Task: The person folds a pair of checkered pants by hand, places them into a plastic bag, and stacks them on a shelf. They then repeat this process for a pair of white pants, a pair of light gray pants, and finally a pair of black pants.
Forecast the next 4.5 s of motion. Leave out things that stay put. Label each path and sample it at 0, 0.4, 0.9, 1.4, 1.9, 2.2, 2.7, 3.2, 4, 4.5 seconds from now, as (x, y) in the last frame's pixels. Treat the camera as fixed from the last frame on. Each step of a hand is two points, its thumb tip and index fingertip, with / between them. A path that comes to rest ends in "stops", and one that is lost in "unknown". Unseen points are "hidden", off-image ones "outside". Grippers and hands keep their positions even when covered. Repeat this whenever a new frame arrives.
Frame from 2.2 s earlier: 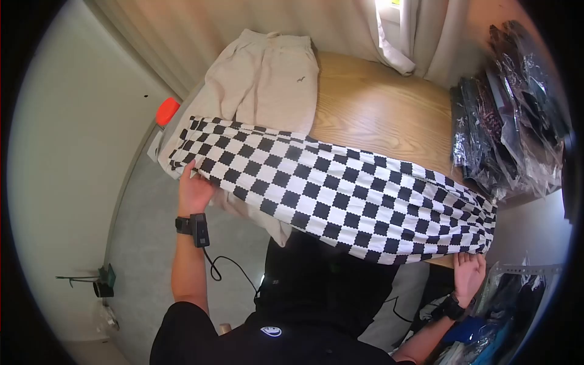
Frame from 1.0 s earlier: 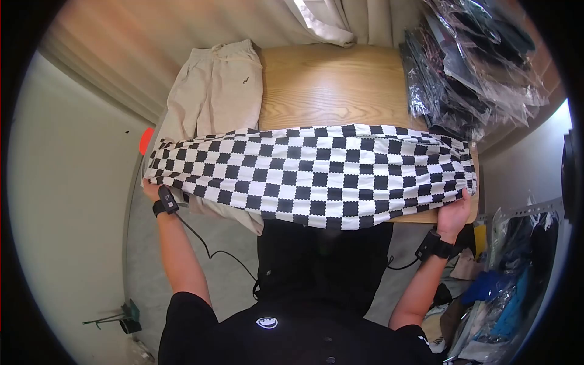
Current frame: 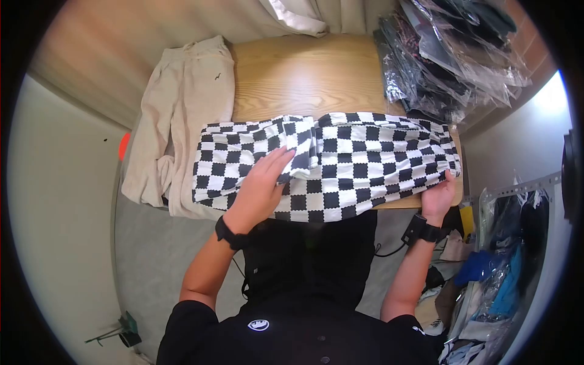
black-and-white checkered pants: (324, 167) (324, 167) (318, 165) (257, 165) (269, 167) (306, 182) (327, 173) (324, 176) (316, 173) (316, 173)
clear plastic bag: hidden hidden hidden hidden hidden hidden hidden (559, 245) (419, 256) (266, 135)
left hand: (280, 183)/(293, 154) (295, 199)/(305, 171) (229, 191)/(218, 168) (193, 181)/(188, 168) (225, 187)/(235, 174) (250, 238)/(276, 212) (282, 231)/(301, 213) (283, 229)/(300, 214) (281, 288)/(300, 245) (211, 196)/(221, 190)

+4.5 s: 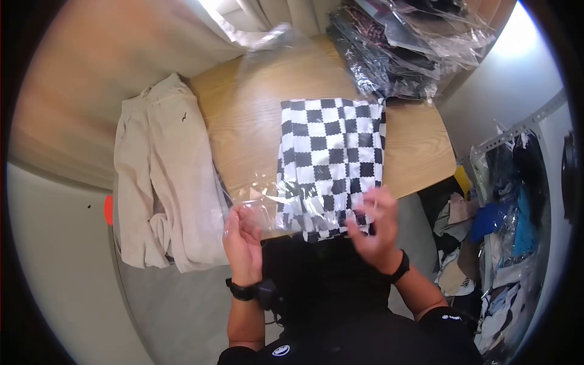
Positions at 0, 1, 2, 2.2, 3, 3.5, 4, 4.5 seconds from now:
black-and-white checkered pants: (332, 164) (337, 187) (347, 216) (317, 232) (304, 259) (330, 216) (311, 155) (313, 185)
clear plastic bag: (278, 137) (289, 109) (288, 115) (295, 123) (302, 151) (302, 156) (301, 145) (305, 165)
left hand: (230, 216)/(238, 208) (330, 223)/(320, 204) (266, 162)/(266, 154) (281, 182)/(272, 183) (303, 216)/(293, 215) (285, 213)/(289, 207) (332, 222)/(335, 201) (292, 236)/(297, 250)
right hand: (350, 220)/(357, 206) (355, 212)/(354, 188) (375, 268)/(370, 242) (361, 281)/(352, 256) (359, 291)/(341, 275) (373, 258)/(366, 235) (340, 209)/(354, 169) (358, 235)/(353, 221)

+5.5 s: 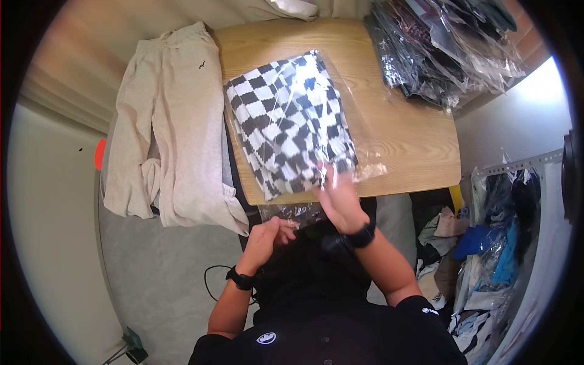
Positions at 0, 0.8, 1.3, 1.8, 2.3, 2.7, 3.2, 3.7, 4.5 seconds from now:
black-and-white checkered pants: (290, 126) (303, 170) (396, 168) hidden outside outside stops
clear plastic bag: (299, 135) (311, 173) (401, 168) hidden outside outside stops
off-white sweatpants: (172, 126) (172, 126) (172, 126) (172, 126) (172, 126) (172, 126) (160, 110) (146, 115) (332, 180)
light gray sweatpants: (228, 169) (228, 169) (228, 169) (228, 169) (228, 169) (228, 169) (228, 169) (220, 156) (278, 122)
black pants with white stripes: (236, 182) (236, 182) (236, 182) (236, 182) (236, 182) (236, 182) (236, 182) (236, 182) (239, 87)
left hand: (278, 220)/(292, 224) (323, 261)/(328, 249) (316, 204)/(321, 181) (316, 189)/(310, 176) (316, 189)/(311, 175) (317, 189)/(311, 176) (225, 95)/(202, 88) (168, 58)/(182, 58) (247, 133)/(210, 113)
right hand: (319, 172)/(319, 160) (371, 214)/(342, 204) (404, 213)/(394, 192) unknown

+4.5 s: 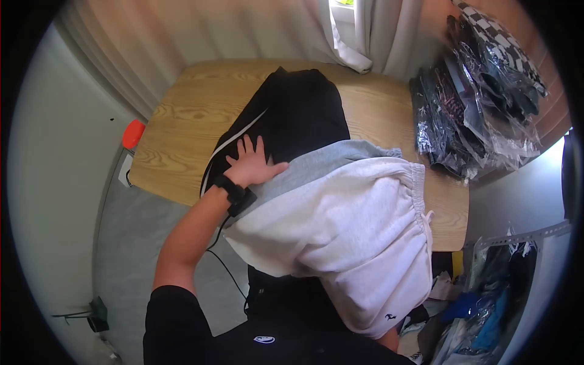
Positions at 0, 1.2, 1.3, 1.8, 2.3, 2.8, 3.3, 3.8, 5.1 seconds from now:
off-white sweatpants: (351, 228) (357, 187) (373, 184) (410, 245) (313, 363) (319, 202) (330, 195) (337, 187) (321, 191)
light gray sweatpants: (315, 164) (270, 231) (275, 229) (269, 241) (306, 189) (343, 135) (351, 132) (358, 134) (330, 129)
black pants with white stripes: (287, 123) (212, 136) (213, 125) (215, 80) stops
left hand: (287, 168)/(256, 139) (206, 86)/(201, 81) (200, 84)/(195, 81) (305, 281)/(302, 232) (108, 231)/(96, 222) (194, 153)/(186, 134) (184, 118)/(192, 119) (133, 104)/(136, 105) (324, 244)/(334, 239)
right hand: (398, 231)/(407, 218) (384, 219)/(399, 206) (382, 222)/(398, 208) (399, 263)/(415, 242) (462, 227)/(471, 206) (395, 242)/(411, 230) (400, 241)/(417, 228) (417, 211)/(429, 200) (419, 236)/(430, 224)

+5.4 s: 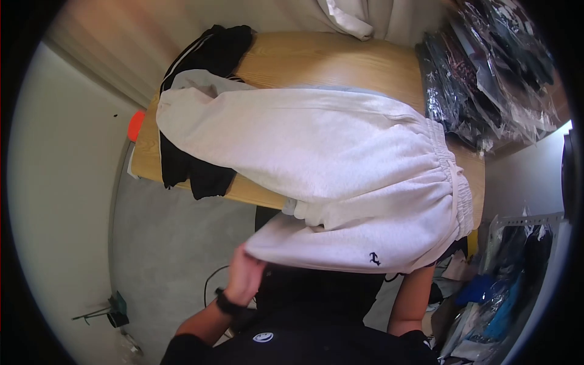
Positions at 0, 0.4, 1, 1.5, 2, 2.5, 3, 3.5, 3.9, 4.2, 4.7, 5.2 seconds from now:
off-white sweatpants: (328, 164) (320, 188) (304, 151) (309, 150) (296, 142) (297, 141) (304, 144) (314, 167) (307, 167) (308, 166) (303, 157) (277, 157)
light gray sweatpants: (338, 89) (337, 217) stops
left hand: (244, 242)/(259, 238) (114, 239)/(121, 206) (186, 129)/(173, 115) (181, 117)/(165, 108) (170, 101)/(159, 101) (156, 111)/(159, 112) (153, 101)/(161, 103) (145, 145)/(150, 144) (162, 126)/(155, 117) (163, 125)/(153, 116) (153, 135)/(148, 138) (152, 158)/(156, 152)
right hand: (440, 216)/(451, 201) (444, 225)/(455, 210) (405, 246)/(414, 218) (467, 144)/(473, 141) (428, 166)/(442, 147) (441, 179)/(448, 166) (447, 169)/(452, 158) (461, 177)/(475, 167) (450, 174)/(464, 157) (457, 164)/(468, 155) (458, 166)/(470, 151) (422, 192)/(432, 168)

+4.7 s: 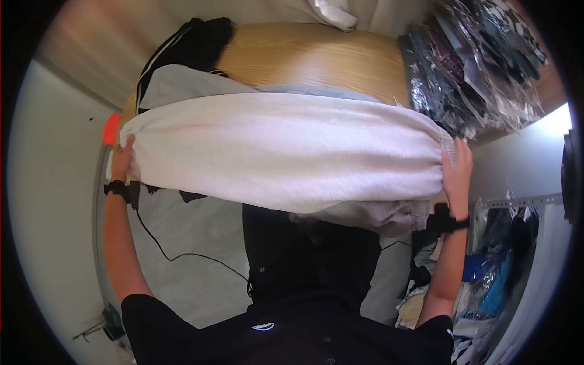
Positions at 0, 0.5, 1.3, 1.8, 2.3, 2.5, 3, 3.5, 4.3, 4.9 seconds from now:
off-white sweatpants: (292, 151) (266, 153) (315, 152) (346, 153) (350, 152) (346, 151) (324, 140) (291, 157) (283, 145) (280, 151)
left hand: (132, 136)/(127, 141) (133, 161)/(136, 155) (124, 125)/(123, 112) (294, 175)/(286, 152) (327, 176)/(327, 156) (302, 184)/(308, 161) (224, 170)/(212, 152) (223, 154)/(220, 149) (196, 176)/(192, 171) (200, 182)/(195, 175)
right hand: (445, 154)/(456, 139) (412, 180)/(420, 157) (415, 181)/(423, 159) (422, 197)/(435, 178) (428, 223)/(421, 198) (426, 224)/(426, 200) (271, 186)/(263, 163) (221, 111)/(226, 102) (224, 200)/(217, 196) (231, 175)/(217, 171)

